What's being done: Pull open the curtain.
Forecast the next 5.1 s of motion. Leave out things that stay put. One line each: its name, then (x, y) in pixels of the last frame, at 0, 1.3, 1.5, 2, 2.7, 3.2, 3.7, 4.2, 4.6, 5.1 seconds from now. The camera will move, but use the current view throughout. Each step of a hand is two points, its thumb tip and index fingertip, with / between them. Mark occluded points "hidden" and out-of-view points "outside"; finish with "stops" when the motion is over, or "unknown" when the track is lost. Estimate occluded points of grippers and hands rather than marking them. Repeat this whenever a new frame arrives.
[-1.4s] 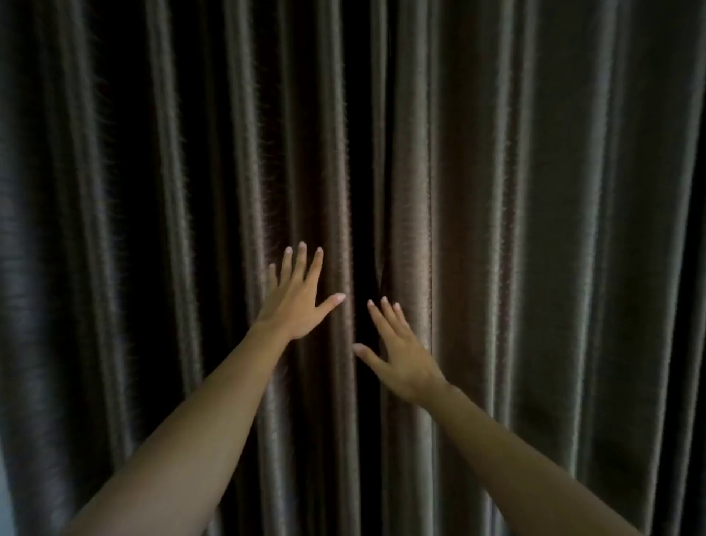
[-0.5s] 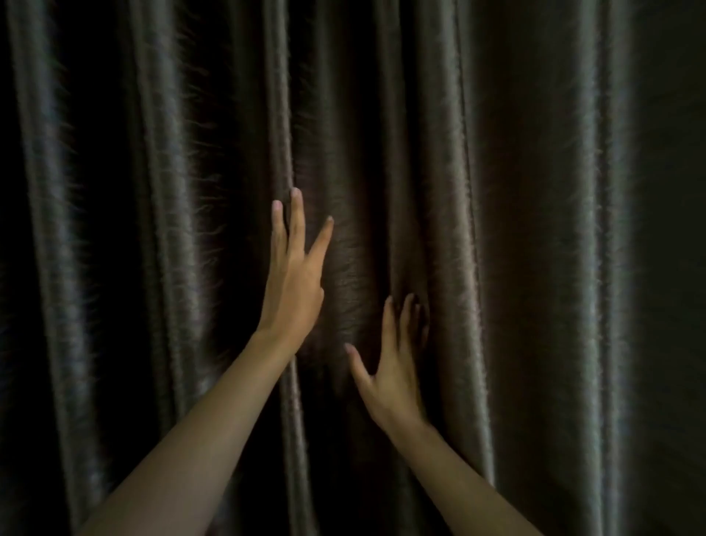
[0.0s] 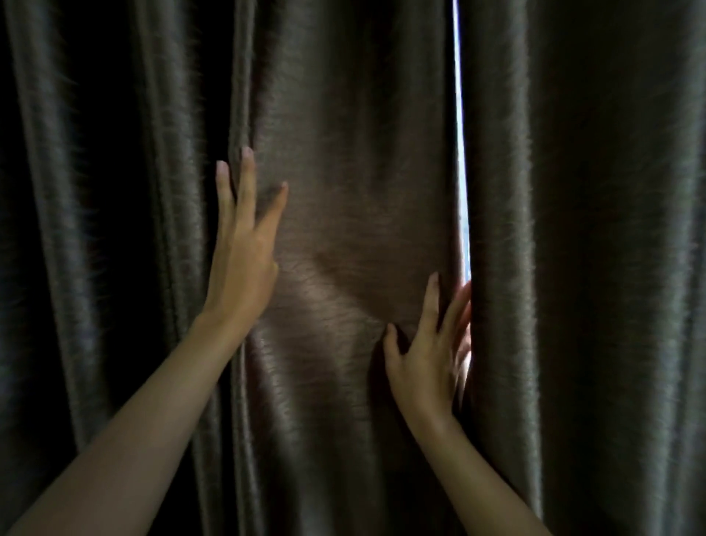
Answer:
brown curtain panel: (232, 265) (192, 273) (147, 278) (20, 274) outside outside outside outside hidden hidden
brown curtain panel: (585, 265) (585, 265) (585, 265) (585, 265) (585, 265) (585, 265) (585, 265) (585, 265) (585, 265) (644, 255)
left hand: (246, 247)/(277, 182) (349, 198)/(345, 130) (305, 204)/(292, 125) (116, 205)/(96, 121) outside outside outside (167, 179)/(168, 142) (358, 153)/(357, 98) (640, 112)/(537, 65)
right hand: (387, 325)/(437, 274) (286, 349)/(298, 301) (236, 345)/(249, 298) (41, 339)/(54, 290) outside outside outside (139, 336)/(145, 314) (368, 316)/(371, 274) (506, 342)/(508, 280)

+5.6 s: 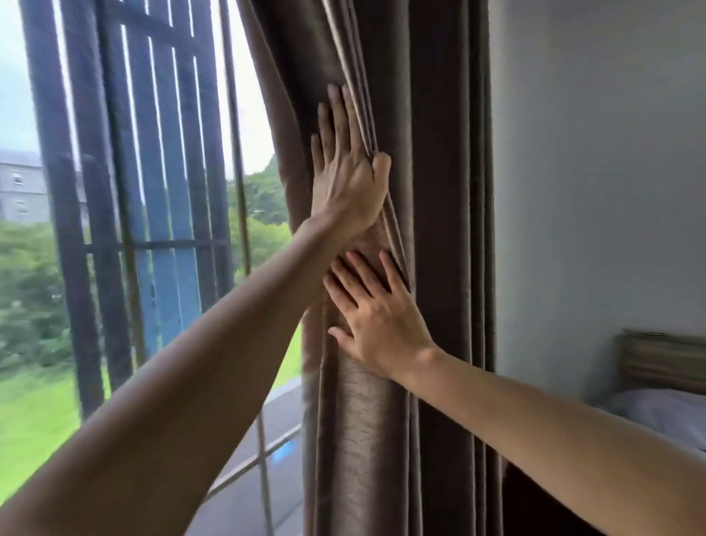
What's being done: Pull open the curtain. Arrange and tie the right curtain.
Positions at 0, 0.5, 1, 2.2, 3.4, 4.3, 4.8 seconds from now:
brown curtain panel: (397, 265) (437, 251) (452, 245) (460, 269) (446, 332) (448, 325) (442, 348)
left hand: (376, 155)/(339, 89) (442, 200)/(426, 156) (463, 200)/(451, 160) (457, 223)/(448, 191) (385, 363)/(394, 347) (421, 314)/(404, 268) (393, 401)/(400, 354)
right hand: (333, 328)/(331, 270) (397, 320)/(399, 276) (424, 315)/(419, 278) (449, 340)/(437, 307) (493, 426)/(501, 396) (520, 377)/(517, 356) (447, 299)/(459, 274)

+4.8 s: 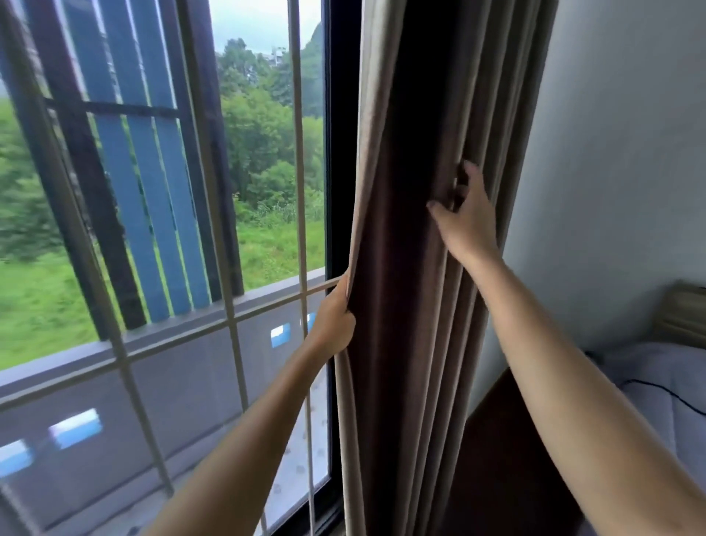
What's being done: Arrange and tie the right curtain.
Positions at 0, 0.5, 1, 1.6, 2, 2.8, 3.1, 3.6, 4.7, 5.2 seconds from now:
brown curtain panel: (417, 265) (415, 293) (417, 311) (412, 303) (421, 300) (423, 303) (427, 296) (425, 286) (429, 282) (431, 280)
left hand: (338, 317)/(360, 265) (341, 314)/(360, 274) (360, 314)/(363, 272) (354, 308)/(361, 273) (367, 300)/(371, 270) (383, 327)/(387, 277) (387, 329)/(389, 279) (387, 325)/(391, 277) (384, 335)/(396, 298) (391, 332)/(398, 293)
right hand: (431, 200)/(459, 166) (374, 415)/(370, 374) (345, 457)/(344, 433) (434, 226)/(463, 200) (397, 391)/(391, 353) (398, 391)/(393, 358) (471, 222)/(507, 188) (422, 317)/(424, 302) (399, 385)/(414, 343) (450, 271)/(482, 242)

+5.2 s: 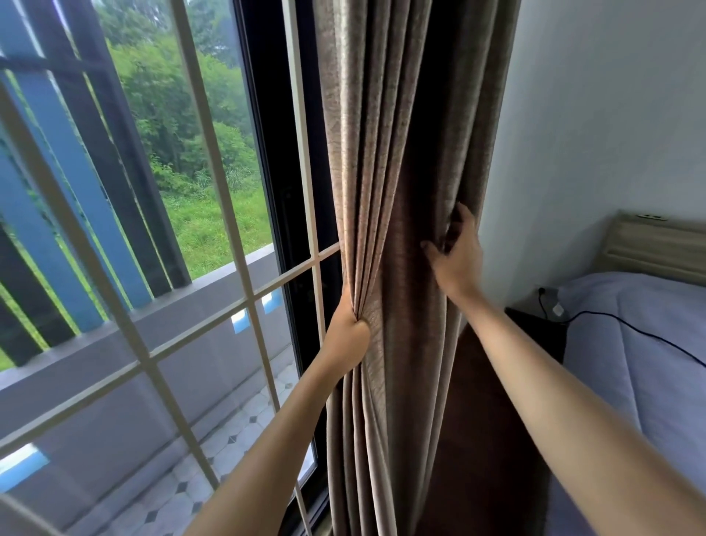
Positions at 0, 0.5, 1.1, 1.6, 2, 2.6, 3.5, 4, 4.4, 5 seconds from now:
brown curtain panel: (403, 254) (399, 258) (400, 250) (408, 238) (393, 236) (383, 251) (379, 259) (387, 257) (380, 264) (391, 266)
left hand: (366, 326)/(367, 278) (363, 323)/(369, 276) (394, 318)/(374, 271) (364, 323)/(373, 278) (367, 324)/(373, 273) (375, 317)/(378, 273) (383, 326)/(382, 289) (400, 321)/(399, 293) (398, 362)/(364, 325) (389, 379)/(407, 362)
right hand: (425, 243)/(457, 205) (382, 396)/(376, 349) (366, 408)/(358, 391) (447, 202)/(503, 148) (423, 283)/(424, 263) (403, 391)/(389, 345) (342, 408)/(375, 354) (382, 386)/(393, 350) (398, 407)/(391, 370) (386, 423)/(410, 356)

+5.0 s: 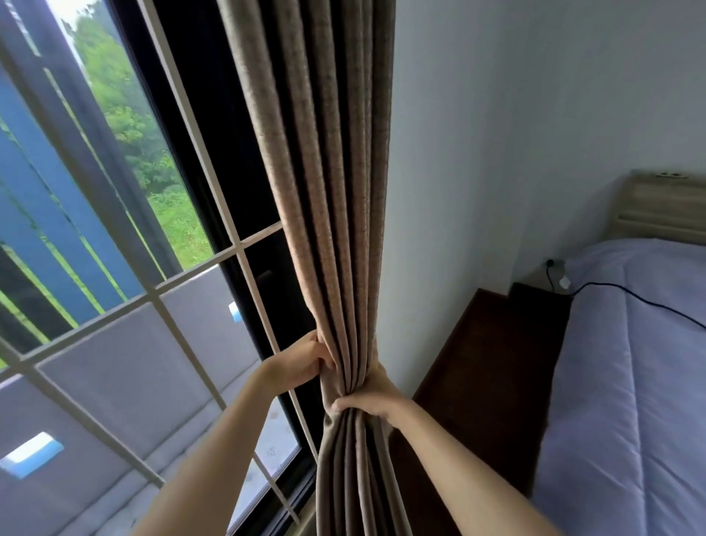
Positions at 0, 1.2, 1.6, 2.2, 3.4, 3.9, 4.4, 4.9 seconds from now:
brown curtain panel: (336, 249) (317, 248) (305, 240) (296, 242) (325, 262) (325, 259) (324, 261) (329, 265)
brown fabric curtain tieback: hidden (380, 339) (380, 339) (372, 307) (337, 363) (327, 393) (326, 376) (333, 368)
left hand: (330, 367)/(355, 348) (373, 333)/(312, 323) (343, 324)/(318, 338) (329, 330)/(320, 341) (343, 325)/(333, 337) (342, 325)/(328, 339) (343, 326)/(331, 344) (357, 334)/(336, 347)
right hand: (329, 411)/(367, 341) (334, 375)/(342, 358) (318, 379)/(329, 365) (361, 351)/(367, 332) (358, 390)/(348, 367) (348, 382)/(350, 354) (332, 378)/(344, 355) (339, 373)/(345, 364)

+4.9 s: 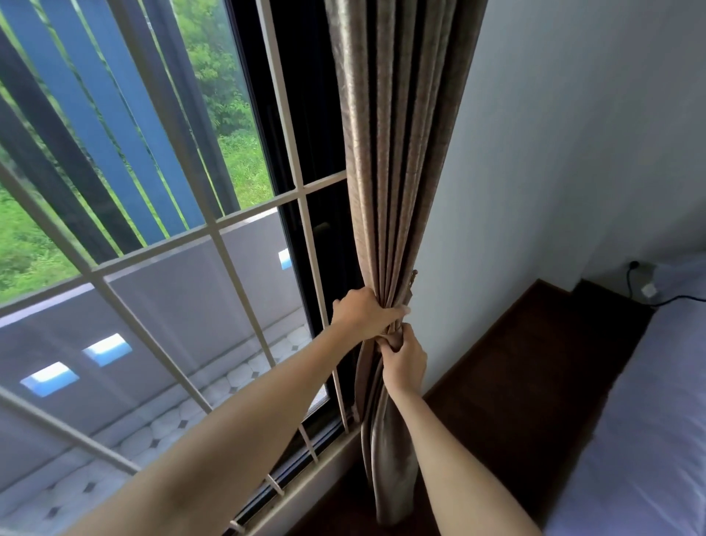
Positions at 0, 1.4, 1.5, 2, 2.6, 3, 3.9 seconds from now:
brown curtain panel: (389, 227) (414, 242) (417, 237) (412, 249) (390, 253) (393, 246) (383, 233)
brown fabric curtain tieback: (390, 340) (388, 313) (379, 309) (367, 309) (343, 307) stops
left hand: (408, 305)/(383, 314) (397, 353)/(403, 326) (402, 357)/(405, 325) (414, 348)/(403, 325) (388, 344)/(392, 333) (389, 343)/(387, 337) (385, 336)/(375, 333)
right hand: (380, 339)/(388, 332) (398, 348)/(409, 336) (397, 352)/(407, 336) (404, 357)/(393, 346) (398, 318)/(390, 317) (408, 321)/(396, 312) (405, 303)/(395, 301)

